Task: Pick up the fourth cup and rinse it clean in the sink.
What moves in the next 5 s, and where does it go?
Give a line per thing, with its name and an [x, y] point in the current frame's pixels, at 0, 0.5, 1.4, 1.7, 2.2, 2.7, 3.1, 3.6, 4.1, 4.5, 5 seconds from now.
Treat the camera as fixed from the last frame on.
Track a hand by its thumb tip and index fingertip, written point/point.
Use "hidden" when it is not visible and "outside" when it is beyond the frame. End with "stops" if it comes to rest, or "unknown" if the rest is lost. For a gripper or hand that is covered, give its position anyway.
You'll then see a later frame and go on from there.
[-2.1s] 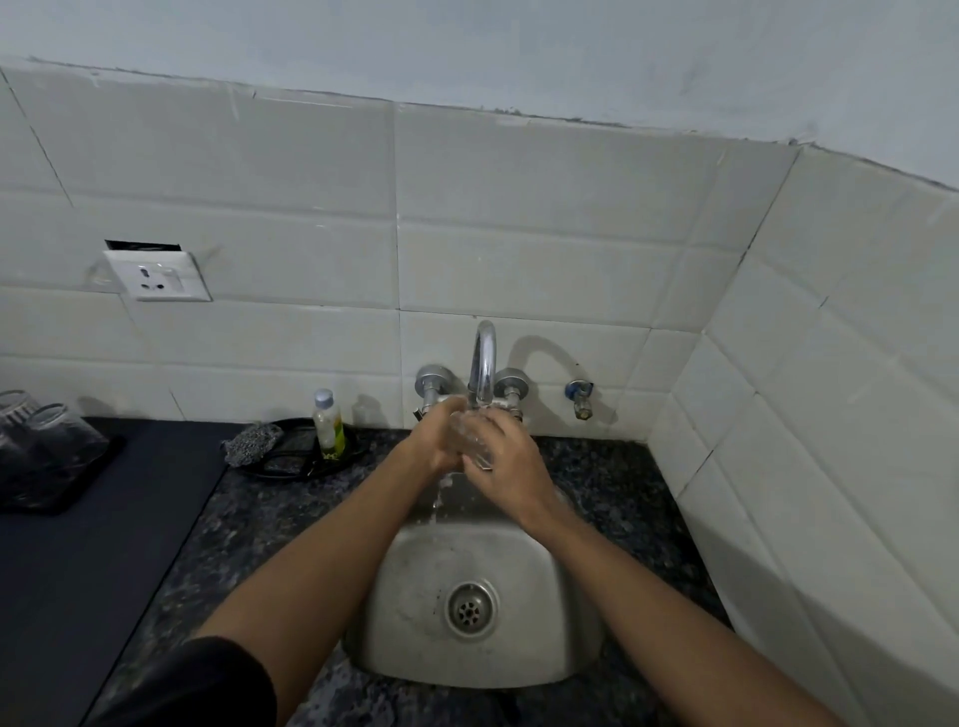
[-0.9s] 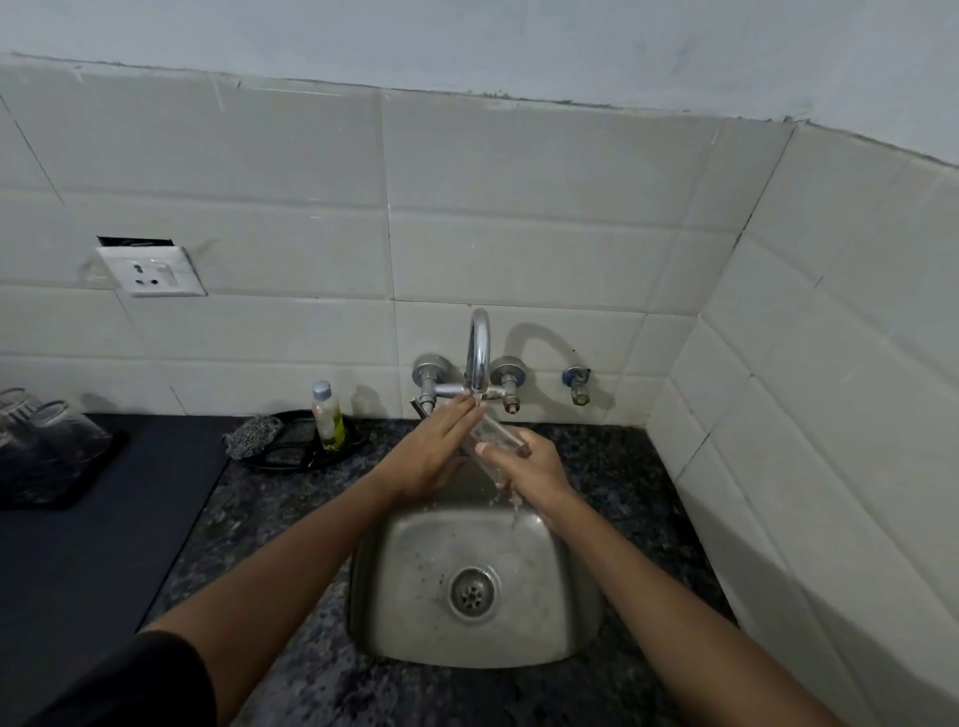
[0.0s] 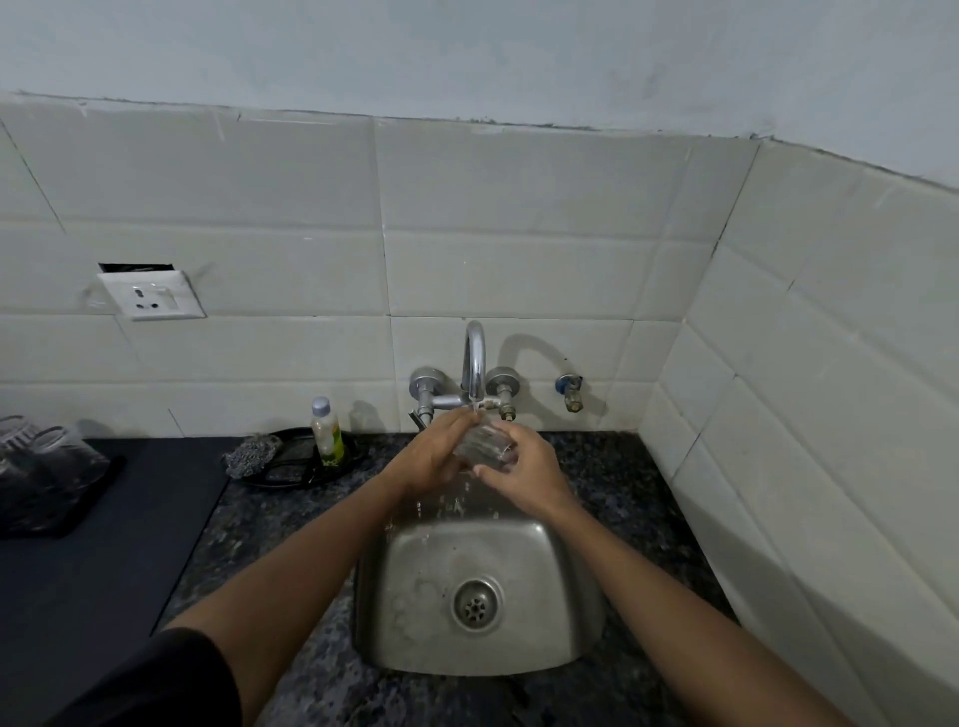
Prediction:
clear drinking glass: [485, 445] [493, 446] [487, 438] [485, 438] [486, 443] [487, 439] [472, 452] [460, 443] stops
left hand: [468, 457]/[476, 410] [470, 450]/[481, 412] [474, 452]/[486, 409] [468, 453]/[483, 414] [477, 453]/[483, 417] [480, 464]/[487, 426] [471, 424]/[491, 434] [451, 429]/[474, 428] stops
right hand: [473, 472]/[493, 428] [479, 444]/[496, 430] [471, 450]/[488, 428] [473, 446]/[485, 430] [469, 451]/[488, 425] [477, 460]/[489, 419] [470, 461]/[477, 409] [474, 450]/[471, 447] [473, 462]/[481, 463] [470, 455]/[455, 456] [474, 460]/[476, 460]

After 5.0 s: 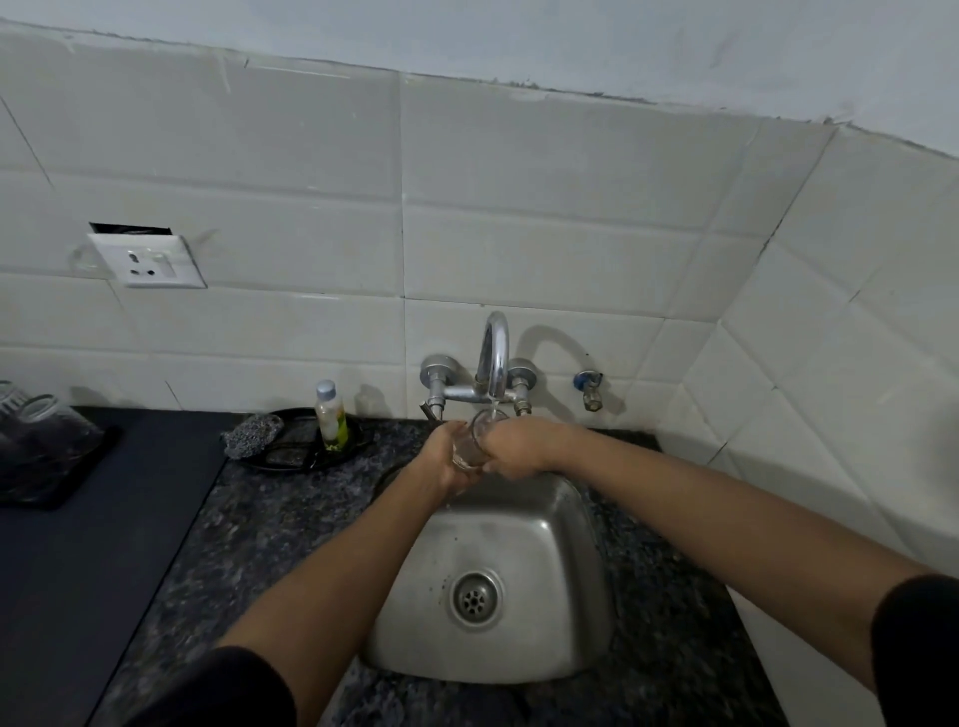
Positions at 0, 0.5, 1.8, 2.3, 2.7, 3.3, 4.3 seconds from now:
left hand: [462, 426]/[491, 432] [470, 430]/[493, 436] [468, 425]/[491, 432] [480, 436]/[499, 438] [472, 428]/[492, 439] [460, 425]/[459, 438] [438, 408]/[421, 411]
right hand: [488, 461]/[490, 461] [498, 455]/[493, 454] [487, 458]/[487, 454] [478, 473]/[486, 470] [469, 468]/[479, 475] [475, 459]/[495, 428] [458, 483]/[482, 462]

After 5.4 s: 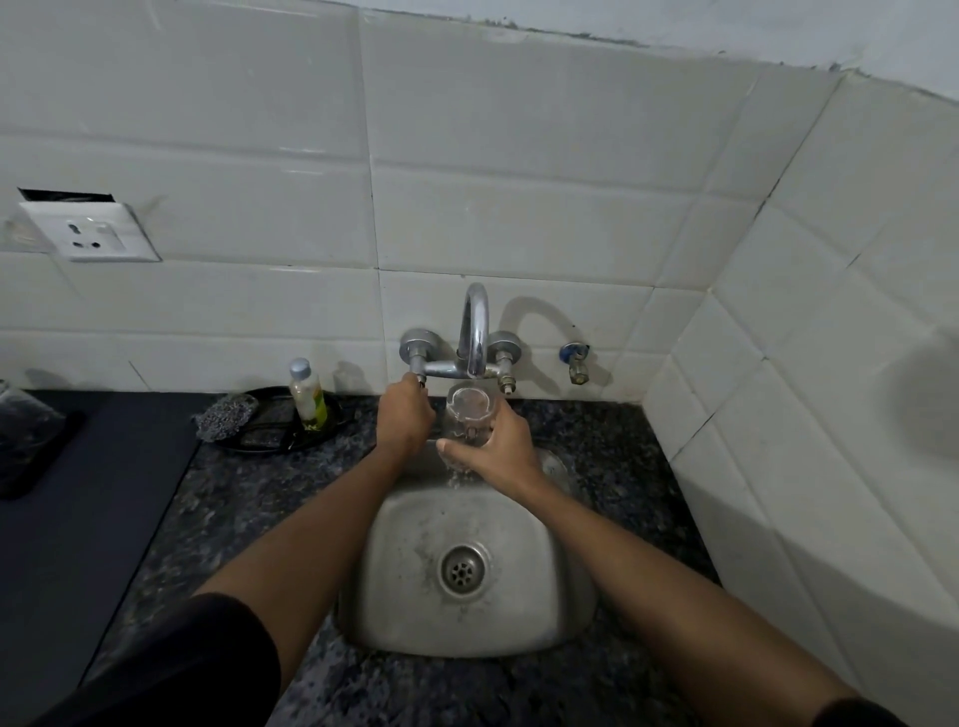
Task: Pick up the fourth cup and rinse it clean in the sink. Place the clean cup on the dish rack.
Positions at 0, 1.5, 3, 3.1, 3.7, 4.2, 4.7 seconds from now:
clear drinking glass: [469, 421] [463, 439] outside outside outside outside outside
left hand: [420, 391]/[416, 394] [411, 406]/[404, 397] outside outside outside stops
right hand: [441, 446]/[466, 407] [435, 460]/[467, 424] outside/[3, 436] outside outside outside outside/[40, 414]

